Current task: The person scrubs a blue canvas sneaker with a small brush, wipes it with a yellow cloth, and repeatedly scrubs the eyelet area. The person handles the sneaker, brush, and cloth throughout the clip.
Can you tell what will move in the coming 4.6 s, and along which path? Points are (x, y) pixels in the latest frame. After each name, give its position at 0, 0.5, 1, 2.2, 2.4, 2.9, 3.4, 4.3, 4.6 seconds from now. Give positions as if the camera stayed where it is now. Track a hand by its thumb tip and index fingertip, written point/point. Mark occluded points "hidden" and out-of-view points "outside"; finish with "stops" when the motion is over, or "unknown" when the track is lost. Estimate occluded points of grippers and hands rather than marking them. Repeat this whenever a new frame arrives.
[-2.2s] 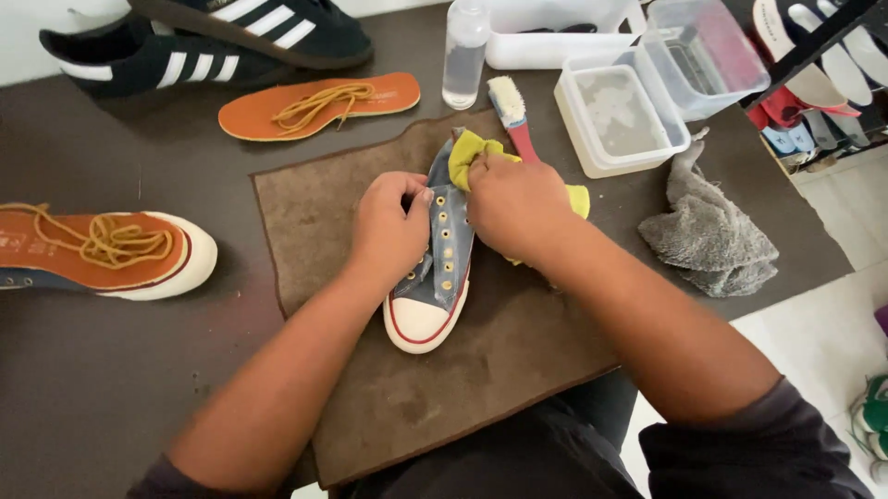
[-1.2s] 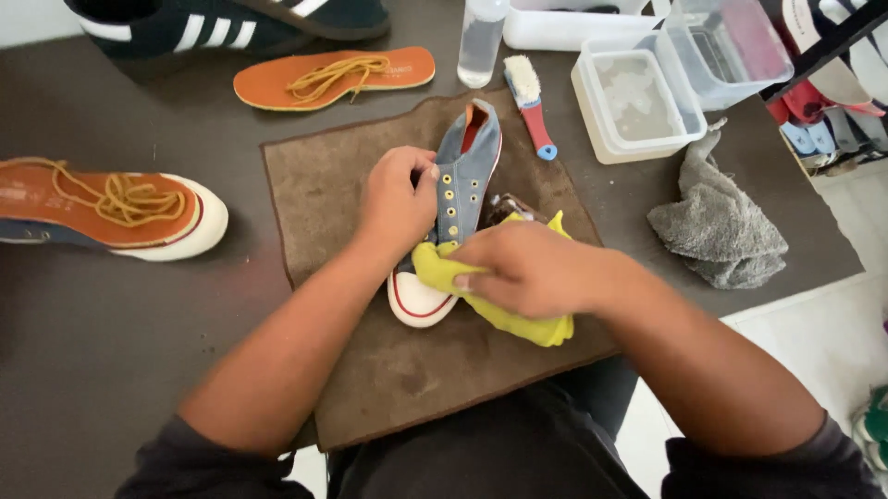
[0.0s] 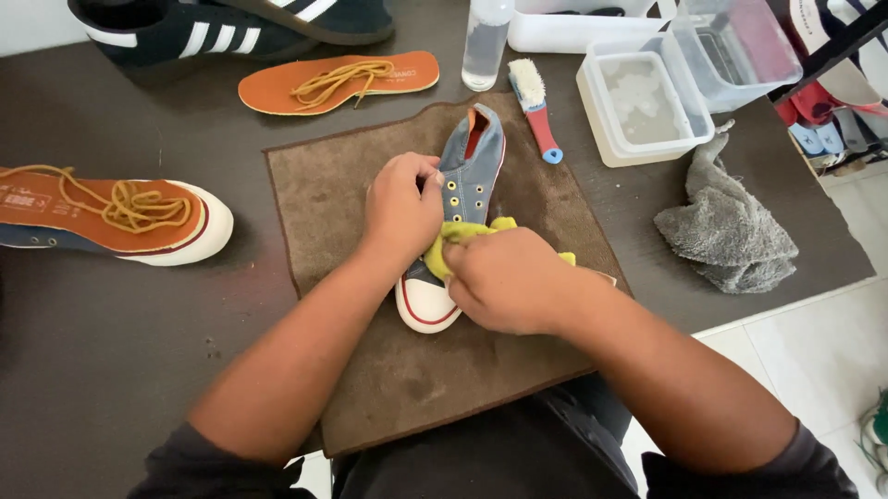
blue canvas sneaker: (457, 211) (452, 229) (451, 241) (456, 226) (455, 227) (447, 223) (454, 224) (448, 230) (445, 230)
yellow cloth: (465, 243) (522, 176) (469, 176) (848, 139) outside (787, 174) (797, 196) stops
brown wooden shoe brush: (565, 300) (565, 300) (565, 300) (565, 300) (565, 300) (565, 300) (565, 300) (503, 165) (514, 159)
right hand: (455, 279)/(464, 267) (532, 122)/(513, 109) (455, 210)/(466, 202) outside outside (780, 179)/(775, 159) (616, 324)/(601, 252) (512, 194)/(491, 158) (530, 183)/(504, 157)

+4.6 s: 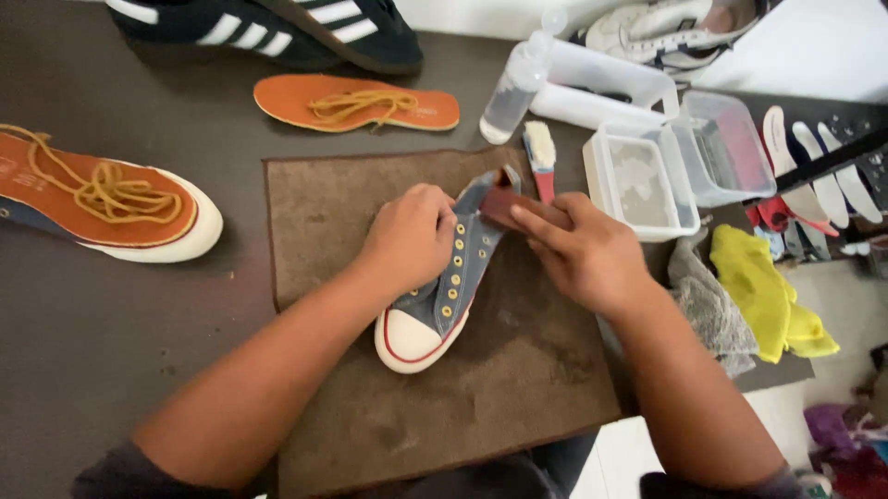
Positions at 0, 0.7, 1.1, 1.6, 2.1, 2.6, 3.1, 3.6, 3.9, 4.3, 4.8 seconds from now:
brown wooden shoe brush: (524, 213) (520, 223) (491, 270) (497, 286) (494, 261) (469, 315) (498, 303) (499, 255) (519, 225) (521, 216) (480, 283)
right hand: (538, 242)/(519, 213) (535, 261)/(517, 226) (505, 304)/(492, 288) (525, 311)/(493, 285) (519, 300)/(517, 301) (497, 349)/(463, 333) (528, 333)/(511, 324) (512, 294)/(507, 287) (543, 256)/(522, 228) (534, 255)/(520, 225) (514, 312)/(488, 292)

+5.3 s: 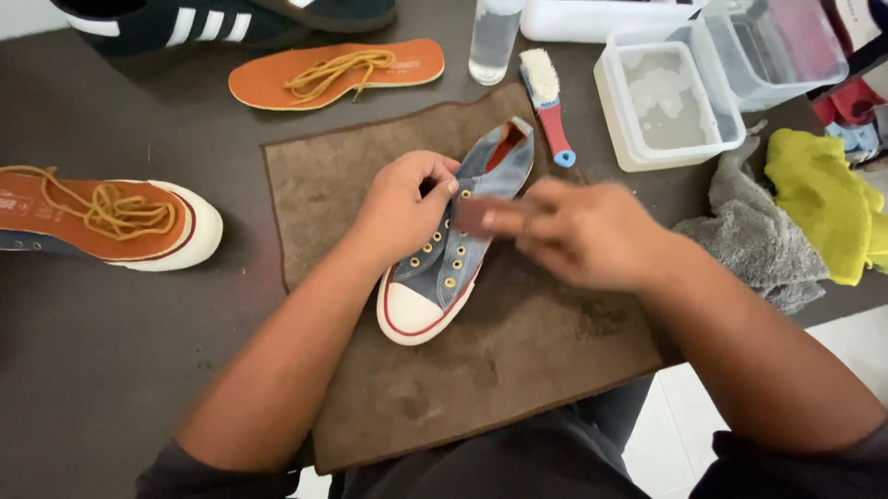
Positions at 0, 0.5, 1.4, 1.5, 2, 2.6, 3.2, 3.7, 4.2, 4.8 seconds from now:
brown wooden shoe brush: (499, 219) (507, 188) (494, 279) (520, 222) (489, 258) (508, 209) (499, 246) (493, 224) (462, 307) (497, 265)
right hand: (524, 248)/(522, 246) (518, 229)/(496, 205) (516, 308)/(474, 284) (541, 251)/(508, 220) (503, 295)/(458, 254) (524, 244)/(494, 215) (526, 273)/(470, 251) (501, 258)/(463, 218) (482, 355)/(447, 305) (501, 315)/(488, 258)

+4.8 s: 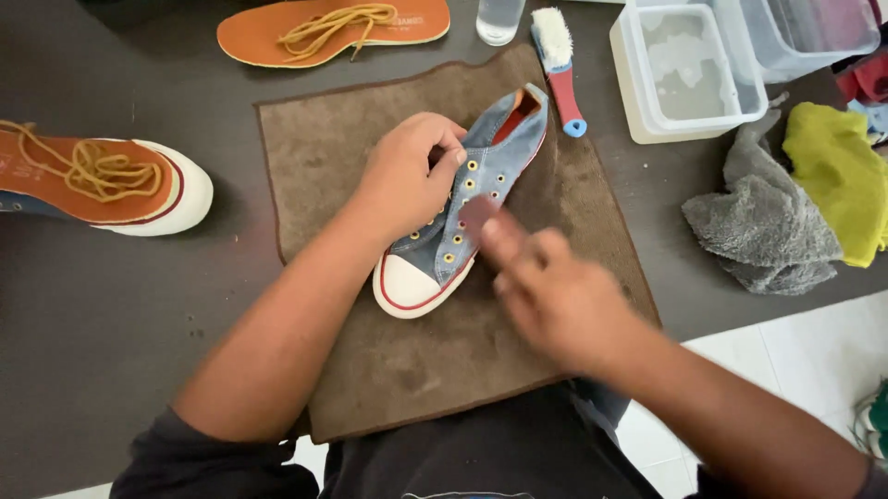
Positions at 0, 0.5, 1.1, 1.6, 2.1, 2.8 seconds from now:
brown wooden shoe brush: (499, 238) (463, 292) (516, 195) (480, 263) (642, 210) (587, 200)
left hand: (453, 152)/(446, 165) (451, 152)/(445, 167) (453, 151)/(448, 162) (455, 151)/(448, 165) (459, 151)/(457, 160) (470, 146)/(464, 158)
right hand: (503, 290)/(491, 230) (465, 351)/(452, 289) (514, 244)/(505, 184) (487, 310)/(462, 259) (641, 219)/(656, 179) (575, 172)/(629, 143)

